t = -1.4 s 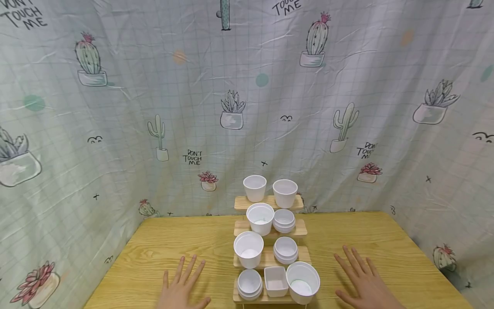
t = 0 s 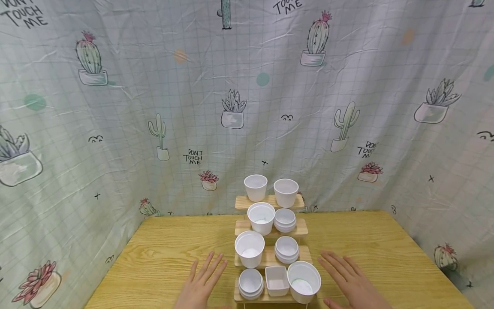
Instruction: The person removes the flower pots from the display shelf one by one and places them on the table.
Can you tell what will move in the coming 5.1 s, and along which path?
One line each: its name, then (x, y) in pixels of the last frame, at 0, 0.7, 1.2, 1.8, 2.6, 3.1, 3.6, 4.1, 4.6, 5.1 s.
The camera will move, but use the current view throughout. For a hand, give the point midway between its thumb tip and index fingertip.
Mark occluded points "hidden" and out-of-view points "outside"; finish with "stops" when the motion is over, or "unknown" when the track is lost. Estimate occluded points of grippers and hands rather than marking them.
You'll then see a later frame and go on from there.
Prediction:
left hand: (228, 284) (231, 273) (235, 258) (239, 247) unknown
right hand: (318, 280) (306, 283) (302, 285) (298, 283) (288, 281) (287, 283) (286, 283) (288, 284) (293, 285) (296, 286)

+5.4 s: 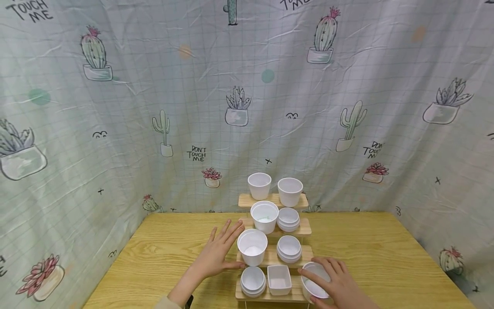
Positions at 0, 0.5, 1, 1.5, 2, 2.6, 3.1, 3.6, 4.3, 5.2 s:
round white flower pot: (316, 282) (326, 276) (335, 261) (340, 248) (340, 239) (341, 228) (339, 224) (336, 224) stops
right hand: (300, 286) (312, 278) (320, 262) (326, 250) (328, 238) (329, 227) (328, 222) (324, 221) stops

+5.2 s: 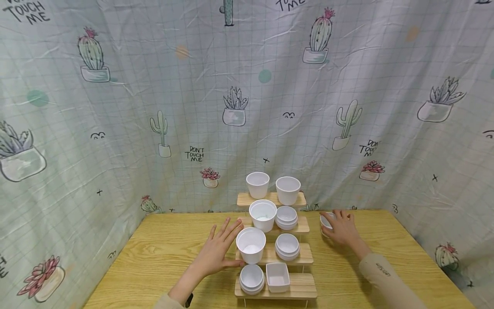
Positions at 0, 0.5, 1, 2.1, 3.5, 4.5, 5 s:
right hand: (320, 221) (321, 220) (321, 222) (319, 237) (293, 269) (272, 286) (270, 286)

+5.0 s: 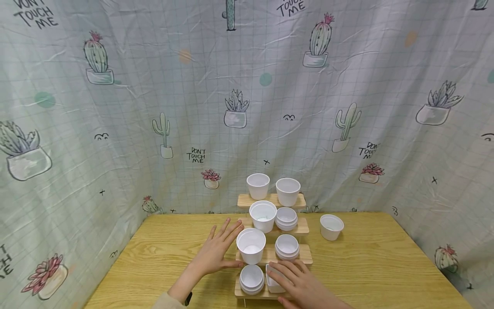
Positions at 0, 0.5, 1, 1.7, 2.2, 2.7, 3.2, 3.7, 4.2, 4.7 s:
square white flower pot: (277, 278) (277, 278) (278, 278) (280, 280) (284, 282) (290, 284) (292, 285) (296, 284) (301, 284) (307, 282)
right hand: (270, 286) (270, 286) (269, 287) (270, 289) (273, 290) (277, 291) (280, 291) (283, 293) (287, 291) (293, 291)

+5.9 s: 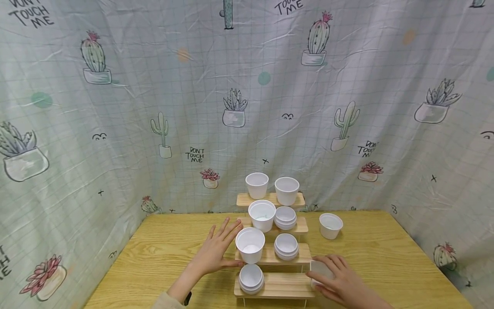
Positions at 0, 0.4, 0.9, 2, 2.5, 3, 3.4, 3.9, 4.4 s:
square white flower pot: (322, 274) (327, 268) (333, 260) (347, 240) (354, 233) (357, 229) stops
right hand: (308, 281) (313, 276) (320, 268) (336, 244) (344, 234) (348, 227) (351, 224) (351, 225) (348, 226)

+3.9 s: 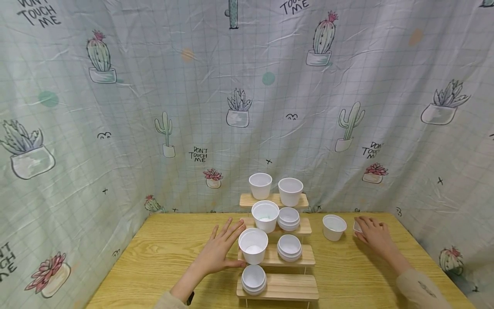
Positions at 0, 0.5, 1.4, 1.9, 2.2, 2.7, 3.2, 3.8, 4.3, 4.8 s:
right hand: (354, 227) (351, 228) (351, 227) (351, 227) (351, 227) (350, 229) (339, 234) (330, 238) (322, 244) (306, 258)

